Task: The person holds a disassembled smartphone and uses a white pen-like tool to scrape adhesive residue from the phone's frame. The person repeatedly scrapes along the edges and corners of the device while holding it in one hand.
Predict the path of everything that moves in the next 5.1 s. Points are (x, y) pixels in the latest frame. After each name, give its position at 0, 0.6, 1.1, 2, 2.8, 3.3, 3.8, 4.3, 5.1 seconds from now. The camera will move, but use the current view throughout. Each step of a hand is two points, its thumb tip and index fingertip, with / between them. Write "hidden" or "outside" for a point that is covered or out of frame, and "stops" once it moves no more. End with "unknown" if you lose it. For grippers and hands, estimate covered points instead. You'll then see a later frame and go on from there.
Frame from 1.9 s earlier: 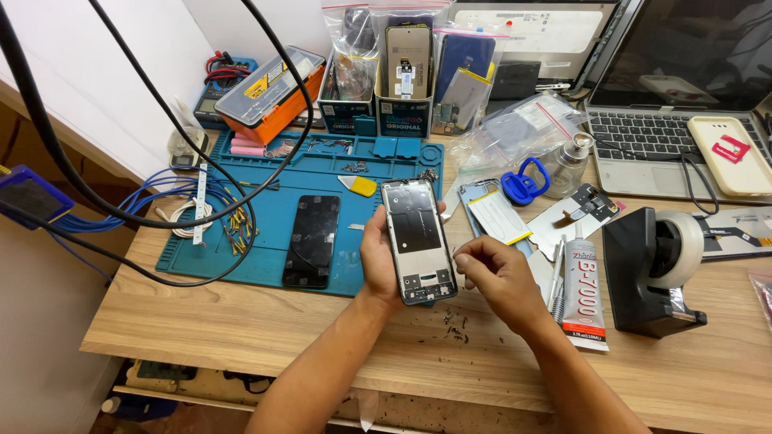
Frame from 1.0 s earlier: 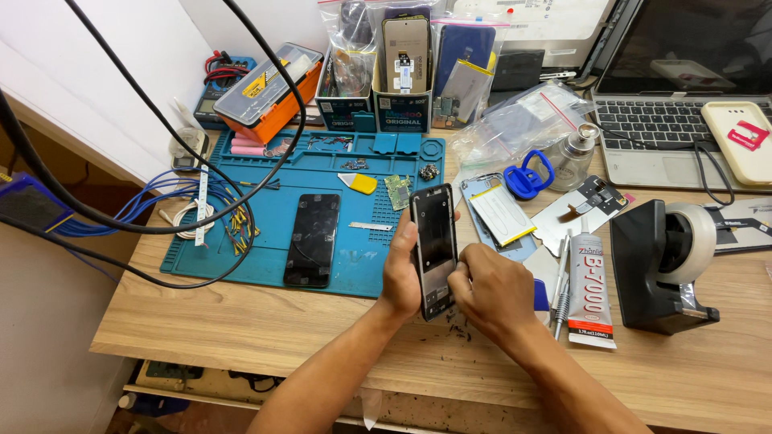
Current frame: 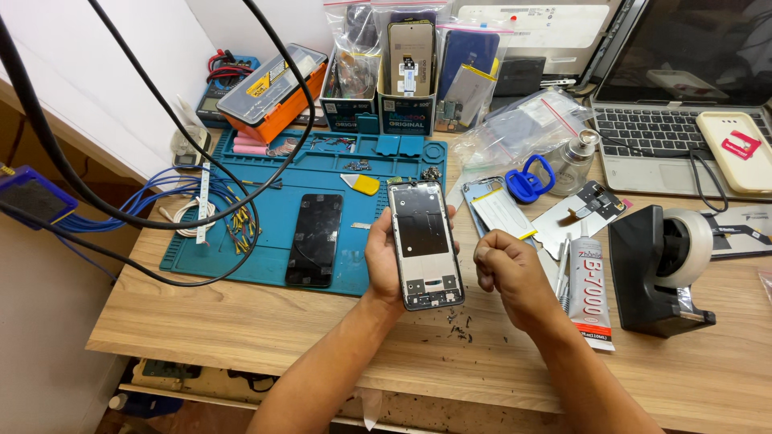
disassembled smartphone frame: (426, 246) (425, 245) (435, 250) (413, 233) (408, 232) (415, 235) (410, 233) (409, 232) (419, 236)
left hand: (394, 214)/(434, 206) (392, 216)/(434, 204) (410, 227)/(440, 207) (383, 203)/(421, 196) (375, 205)/(413, 191) (385, 219)/(407, 190) (376, 206)/(417, 194) (377, 205)/(417, 190) (387, 209)/(433, 197)
right hand: (482, 260)/(482, 267) (472, 260)/(461, 263) (467, 263)/(464, 274) (460, 287)/(461, 291) (460, 280)/(465, 282) (457, 274)/(461, 283) (484, 263)/(483, 272) (459, 285)/(457, 290) (425, 301)/(433, 307)

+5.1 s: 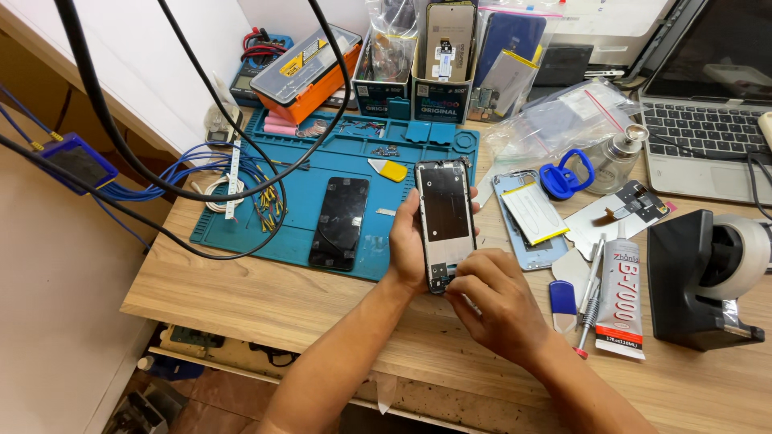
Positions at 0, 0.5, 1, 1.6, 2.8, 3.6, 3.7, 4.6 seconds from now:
disassembled smartphone frame: (446, 225) (433, 217) (436, 222) (435, 218) (437, 213) (458, 245) (462, 249) (457, 243)
white pen-like scraping tool: (591, 275) (591, 275) (591, 275) (591, 275) (591, 275) (591, 275) (591, 275) (618, 317)
left hand: (415, 195)/(463, 186) (398, 186)/(447, 176) (390, 204)/(436, 186) (396, 200)/(413, 178) (389, 195)/(439, 173) (415, 198)/(490, 204) (424, 201)/(496, 209) (412, 197)/(483, 202)
right hand: (448, 292)/(456, 298) (463, 305)/(465, 299) (453, 286)/(456, 266) (479, 266)/(474, 264) (486, 261)/(486, 265) (605, 290)/(601, 287) (598, 297)/(599, 291) (612, 311)/(608, 274)

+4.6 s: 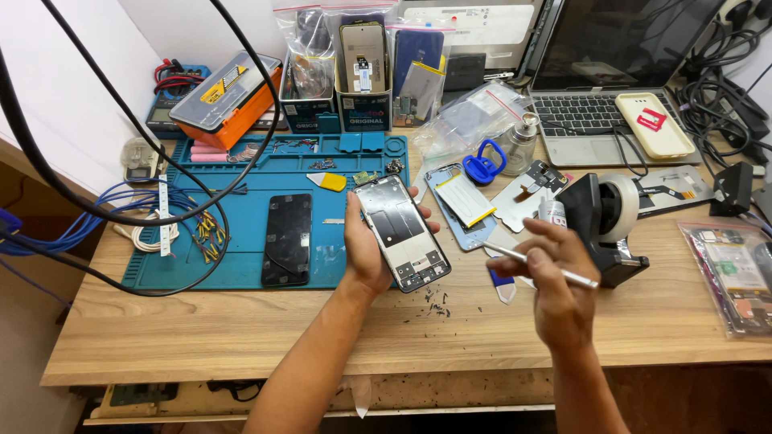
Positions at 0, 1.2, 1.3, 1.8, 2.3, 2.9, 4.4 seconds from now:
white pen-like scraping tool: (540, 265) (498, 300) (498, 301) (494, 303) (493, 304) (496, 312) (491, 318)
right hand: (535, 260)/(527, 233) (466, 279)/(464, 276) (467, 278)/(466, 277) (467, 281)/(467, 277) (464, 281)/(466, 275) (468, 284)/(471, 283) (462, 288)/(467, 286)

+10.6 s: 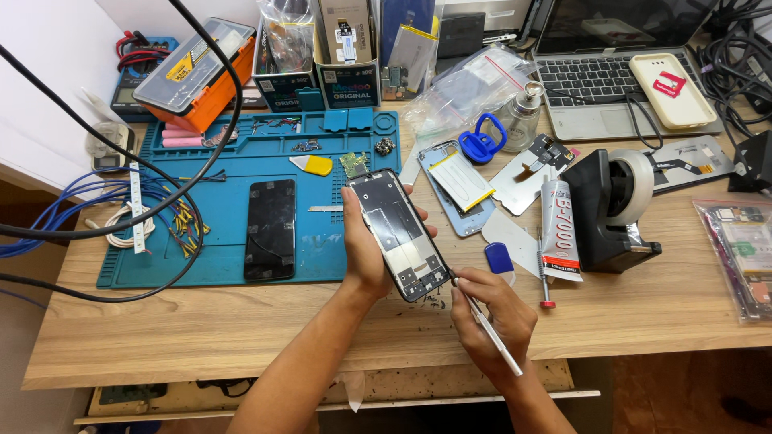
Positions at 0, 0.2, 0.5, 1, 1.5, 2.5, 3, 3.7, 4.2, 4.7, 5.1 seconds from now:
disassembled smartphone frame: (398, 235) (398, 235) (399, 236) (400, 237) (410, 245) (424, 257) (432, 265) (427, 269) (430, 271) (426, 262) (418, 257)
white pen-like scraping tool: (486, 327) (485, 326) (483, 322) (481, 323) (479, 308) (475, 270) (481, 254) (495, 255) (513, 252) (484, 276) (478, 289)
left hand: (343, 197)/(411, 196) (344, 197)/(413, 196) (348, 197)/(415, 196) (348, 198)/(417, 197) (365, 203)/(430, 206) (386, 213)/(448, 213) (405, 218)/(457, 204) (395, 212)/(457, 235) (401, 221)/(465, 232) (402, 215)/(451, 203) (378, 214)/(443, 209)
right hand: (456, 295)/(461, 291) (456, 293)/(459, 291) (453, 291)/(456, 287) (453, 292)/(453, 289) (450, 278)/(451, 270) (448, 241)/(448, 238) (453, 225)/(454, 222) (461, 230)/(461, 226) (474, 229)/(477, 227) (458, 241)/(454, 243) (452, 253)/(447, 256)

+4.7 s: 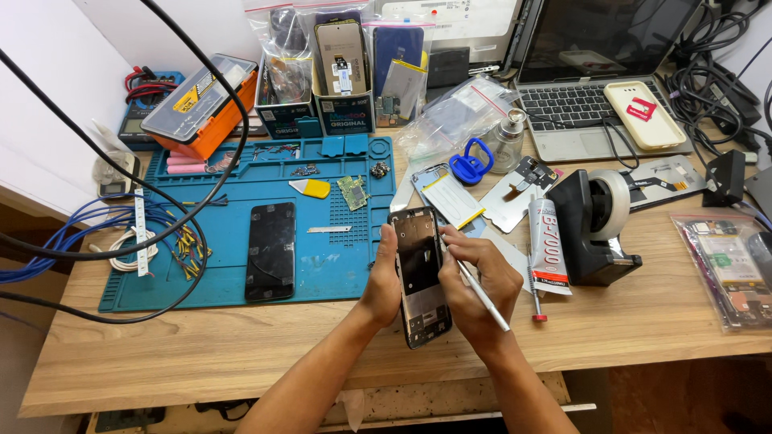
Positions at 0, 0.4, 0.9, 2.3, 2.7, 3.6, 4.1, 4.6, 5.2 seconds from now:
disassembled smartphone frame: (421, 276) (413, 271) (401, 264) (394, 256) (386, 253) (389, 253) (391, 253) stops
white pen-like scraping tool: (475, 287) (470, 299) (467, 312) (479, 338) (480, 345) (472, 343) (477, 346) (474, 340) (470, 333)
left hand: (397, 232)/(443, 220) (375, 232)/(436, 226) (359, 225)/(424, 220) (340, 222)/(406, 212) (330, 220)/(398, 211) (336, 215)/(403, 215) (338, 216)/(404, 213) (343, 216)/(411, 214) (347, 218)/(415, 217)
right hand: (450, 255)/(446, 257) (444, 266)/(440, 269) (439, 280)/(435, 281) (449, 305)/(448, 310) (450, 311)/(450, 318) (443, 311)/(435, 303) (446, 311)/(441, 308) (443, 305)/(438, 300) (442, 298)/(437, 292)

